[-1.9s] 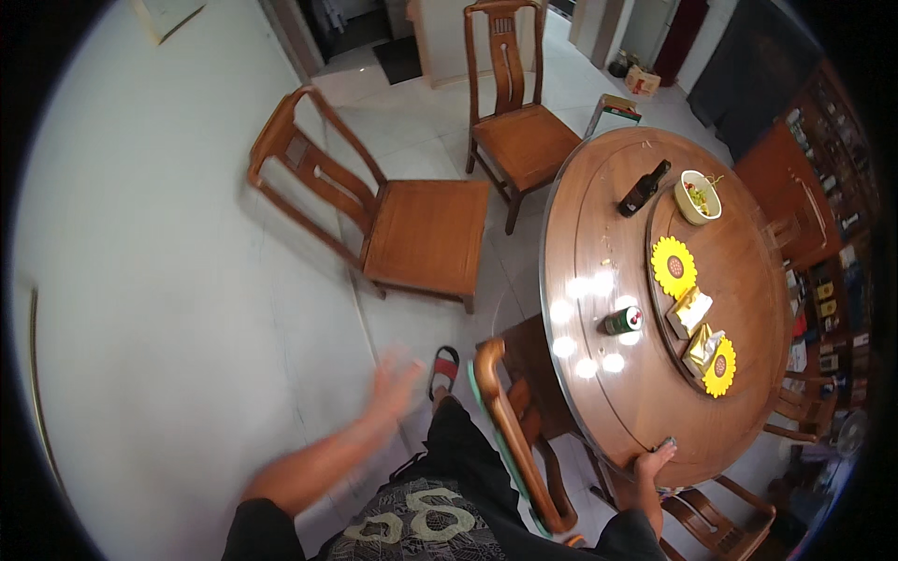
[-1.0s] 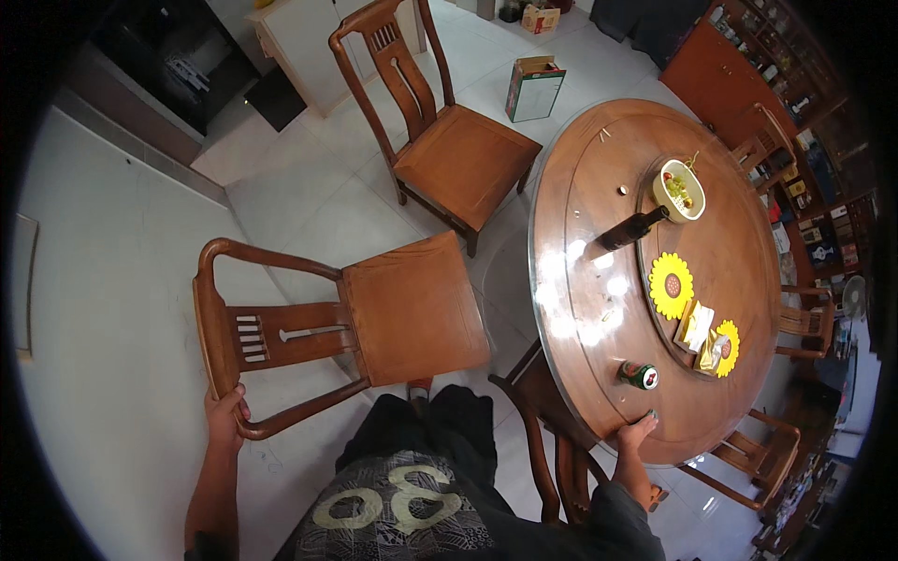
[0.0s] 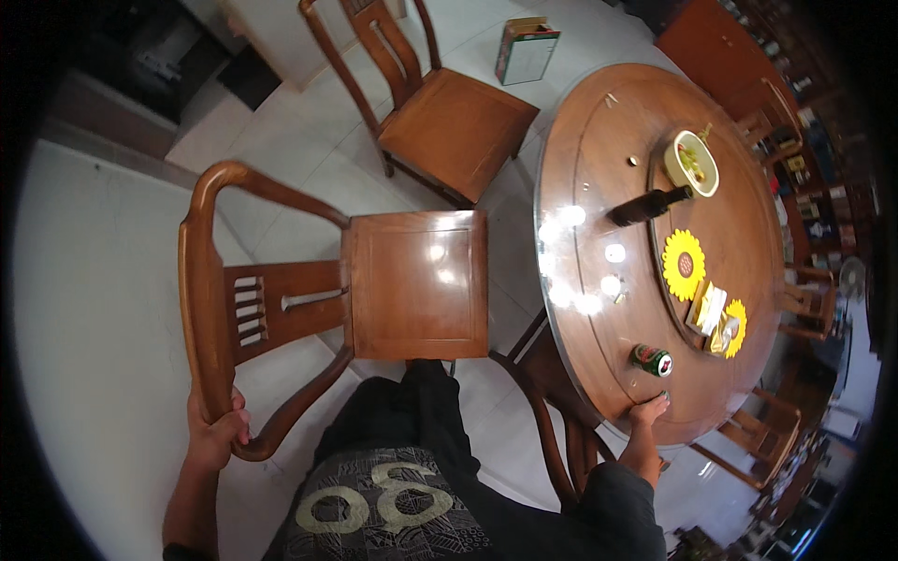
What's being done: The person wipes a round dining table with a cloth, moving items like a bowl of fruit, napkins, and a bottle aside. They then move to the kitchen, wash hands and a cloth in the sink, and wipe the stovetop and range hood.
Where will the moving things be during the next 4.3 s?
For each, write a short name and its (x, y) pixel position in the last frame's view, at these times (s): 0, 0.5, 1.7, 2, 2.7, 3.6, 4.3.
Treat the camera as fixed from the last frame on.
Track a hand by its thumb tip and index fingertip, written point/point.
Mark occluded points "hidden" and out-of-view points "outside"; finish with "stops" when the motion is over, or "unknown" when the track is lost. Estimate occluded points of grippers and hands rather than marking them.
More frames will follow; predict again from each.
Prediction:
wooden dining chair: (344, 288) (410, 246) (480, 197) stops
grey-green cloth: (664, 397) (663, 401) (646, 340) (638, 344) stops
dark glass bottle: (645, 208) (645, 208) (645, 208) (645, 208) (643, 194) (659, 192) (660, 176)
red bottle cap: (631, 161) (631, 161) (631, 161) (643, 162) (681, 167) (670, 166) (678, 143)
left hand: (241, 412)/(231, 391) (300, 247)/(293, 239) (611, 73)/(622, 42) (653, 131)/(665, 121) (724, 163)/(725, 155) (740, 161)/(744, 143) (739, 155)/(750, 149)
right hand: (641, 407)/(664, 394) (639, 405)/(661, 393) (651, 314)/(684, 313) (681, 304)/(708, 308) (676, 173)/(699, 179) (693, 183)/(715, 185) (697, 186)/(718, 185)

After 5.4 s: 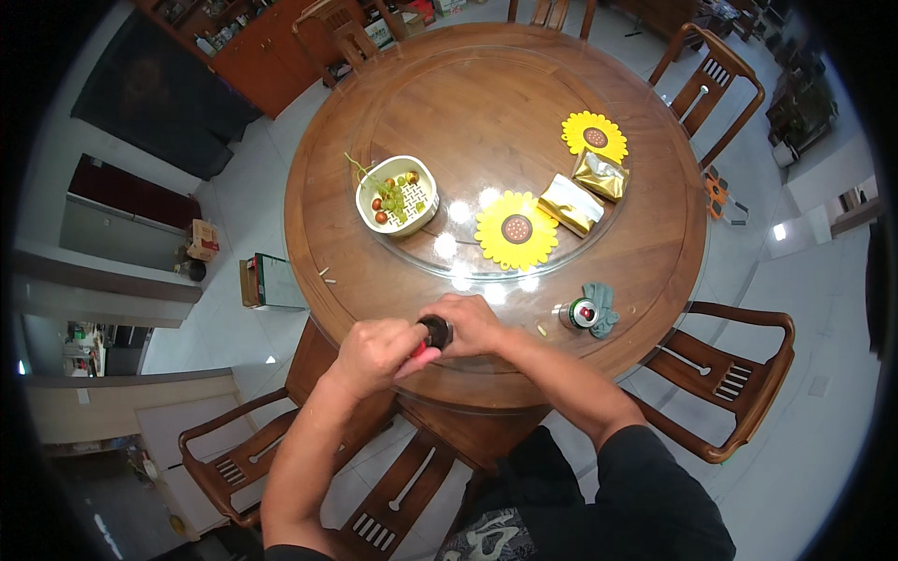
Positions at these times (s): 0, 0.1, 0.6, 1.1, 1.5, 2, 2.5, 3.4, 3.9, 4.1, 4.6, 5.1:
grey-green cloth: (600, 309) (600, 309) (600, 309) (600, 309) (592, 308) (550, 348) (617, 287) (400, 279) (559, 328) (562, 318) (427, 307) (622, 341)
dark glass bottle: (435, 332) (436, 349) (461, 183) (452, 190) stops
green beer can: (577, 314) (577, 314) (577, 314) (577, 314) (527, 332) (323, 483) (325, 545) (342, 541) (343, 541) (347, 540) stops
left hand: (433, 352)/(418, 339) (432, 371)/(424, 355) (458, 390)/(460, 372) (576, 338)/(582, 301) (559, 339)/(550, 303) (345, 487)/(305, 473) (337, 551)/(299, 547) (361, 547)/(317, 540) (361, 547)/(320, 538) (361, 543)/(319, 535) (371, 536)/(329, 525) (370, 541)/(327, 530)
right hand: (434, 347)/(425, 316) (439, 361)/(421, 334) (447, 206)/(461, 179) (580, 218)/(576, 200) (617, 309)/(612, 296) (542, 371)/(557, 347) (614, 322)/(619, 299) (413, 285)/(418, 263) (593, 336)/(604, 314) (559, 312)/(580, 296) (441, 304)/(435, 283) (630, 338)/(642, 319)

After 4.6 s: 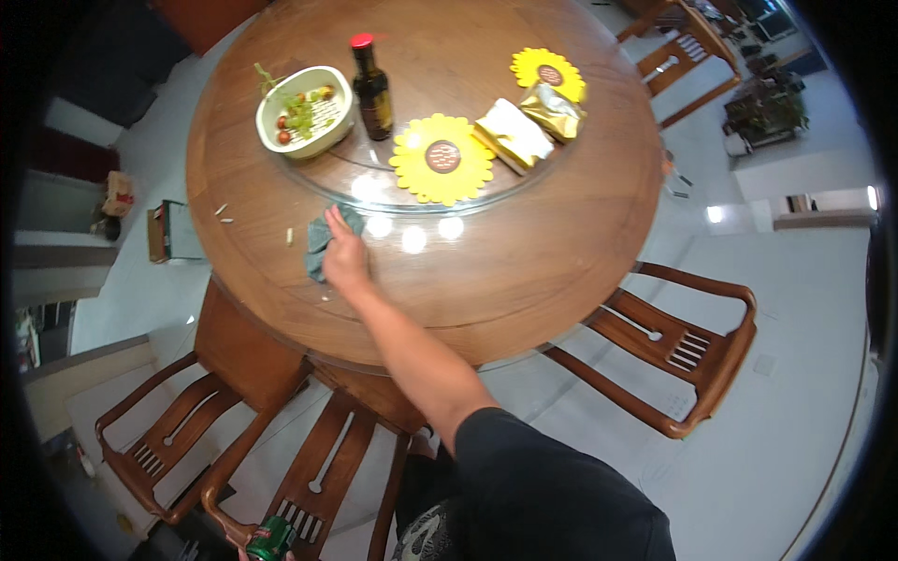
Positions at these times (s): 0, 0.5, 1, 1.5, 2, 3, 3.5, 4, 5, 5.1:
wooden dining chair: (222, 386) (222, 386) (222, 386) (222, 386) (170, 413) (132, 299) (132, 288) (132, 263) (155, 218) (155, 218)
grey-green cloth: (328, 241) (577, 295) (308, 321) (324, 398) (184, 290) (179, 440) (141, 384) (152, 398) (250, 217) (326, 230)
green beer can: (269, 539) (270, 542) outside outside (100, 488) (39, 332) (38, 308) (35, 285) (68, 188) (91, 162)
left hand: (288, 550)/(236, 541) (289, 553)/(238, 544) outside outside (106, 504)/(89, 484) (42, 340)/(32, 325) (39, 317)/(31, 299) (35, 292)/(28, 276) (67, 194)/(60, 172) (88, 170)/(84, 146)
right hand: (347, 237)/(339, 209) (586, 293)/(602, 271) (324, 334)/(325, 324) (318, 399)/(350, 393) (196, 298)/(202, 283) (192, 444)/(198, 434) (151, 388)/(153, 376) (162, 399)/(168, 387) (264, 225)/(287, 213) (328, 248)/(350, 228)

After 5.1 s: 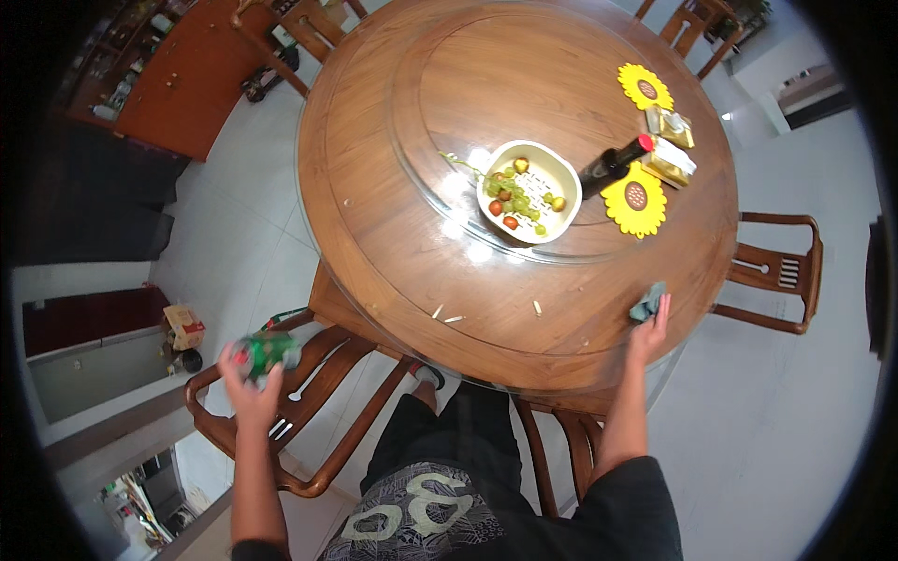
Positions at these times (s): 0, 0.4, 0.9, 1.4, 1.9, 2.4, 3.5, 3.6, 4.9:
grey-green cloth: (647, 303) (491, 273) (562, 307) (441, 259) (380, 217) (357, 284) (400, 263) (402, 264) (400, 346)
green beer can: (265, 355) (334, 232) (317, 212) (311, 188) (331, 163) (346, 165) stops
small pale food scraps: (445, 316) (445, 316) (445, 316) (445, 316) (445, 316) (445, 316) (445, 316) (445, 316) (409, 344)
left hand: (275, 368)/(235, 341) (342, 244)/(310, 222) (317, 228)/(288, 218) (289, 220)/(279, 208) (315, 182)/(304, 159) (312, 191)/(290, 165) (425, 373)/(445, 382) (428, 374)/(448, 383) (408, 351)/(424, 371)
right hand: (646, 314)/(656, 295) (494, 288)/(491, 259) (549, 332)/(555, 303) (450, 283)/(437, 256) (394, 238)/(378, 216) (382, 279)/(359, 288) (430, 272)/(402, 272) (431, 270)/(403, 268) (413, 361)/(399, 347)

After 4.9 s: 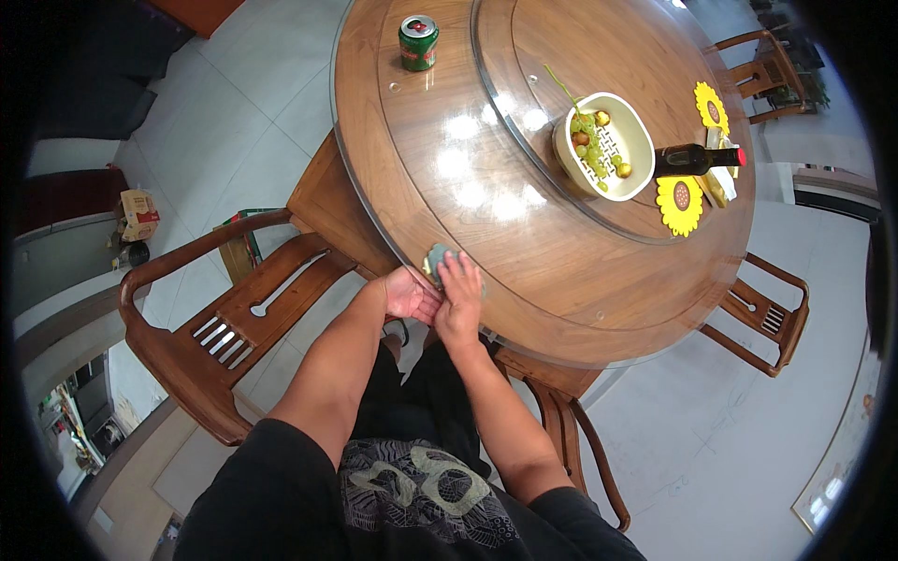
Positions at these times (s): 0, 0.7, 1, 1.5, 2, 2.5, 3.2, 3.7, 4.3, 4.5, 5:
grey-green cloth: (441, 262) (559, 327) (453, 277) (546, 314) (411, 247) (632, 299) (697, 308) (343, 63) (537, 405) (418, 368) (278, 88)
small pale food scraps: (427, 266) (402, 290) (397, 275) (402, 283) (396, 273) (389, 262) (257, 218) (177, 451) (165, 454) (153, 424) hidden
left hand: (432, 273)/(446, 302) (426, 281)/(435, 298) (422, 271)/(430, 278) (427, 281)/(431, 287) (420, 253)/(425, 262) (414, 245)/(414, 251) (296, 148)/(294, 186) (145, 393)/(155, 440) (129, 439)/(131, 456) (117, 414)/(120, 429) (110, 392)/(110, 398)
right hand: (451, 285)/(440, 263) (560, 339)/(577, 315) (447, 302)/(453, 275) (547, 325)/(564, 299) (411, 273)/(407, 255) (602, 296)/(631, 292) (670, 288)/(688, 295) (327, 106)/(334, 77) (538, 403)/(534, 397) (419, 371)/(429, 374) (270, 75)/(302, 16)

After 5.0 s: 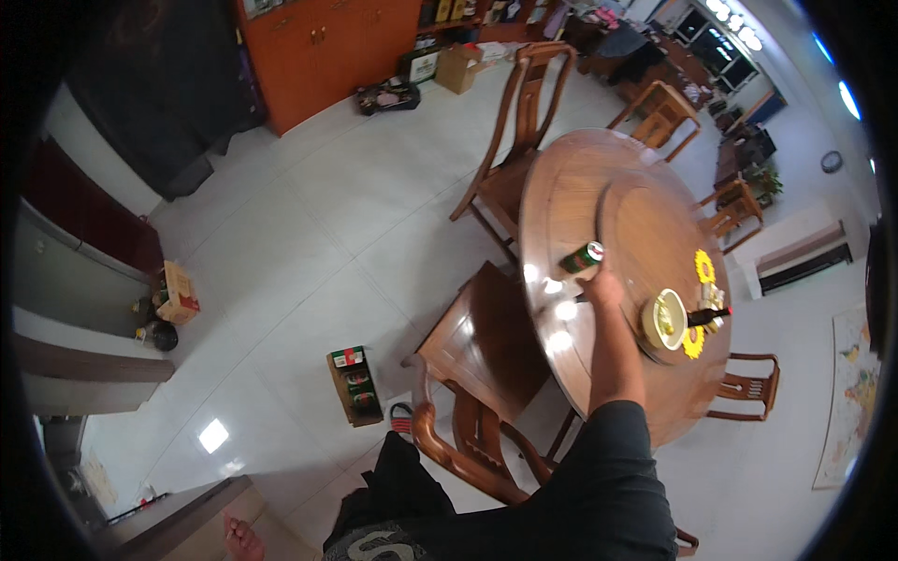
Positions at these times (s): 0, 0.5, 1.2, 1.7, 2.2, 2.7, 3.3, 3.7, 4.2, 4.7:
grey-green cloth: (582, 292) (296, 280) (102, 272) (123, 256) (133, 267) (123, 263) (88, 283) (86, 329) (105, 311) (116, 269)
green beer can: (582, 258) (501, 242) (119, 274) (127, 256) (131, 266) hidden hidden hidden hidden hidden
left hand: (222, 513)/(229, 521) (178, 393)/(182, 407) (113, 284)/(116, 288) (126, 277)/(128, 276) (129, 282)/(131, 271) (114, 270)/(123, 262) (74, 306)/(82, 304) (79, 337)/(85, 339) (81, 320)/(84, 320) (70, 311)/(72, 309)
right hand: (578, 281)/(606, 254) (466, 236)/(478, 209) (103, 268)/(107, 251) (121, 255)/(126, 245) (133, 267)/(136, 263) (123, 263)/(122, 262) (89, 274)/(89, 280) (86, 322)/(88, 327) (106, 305)/(106, 308) (116, 268)/(116, 270)

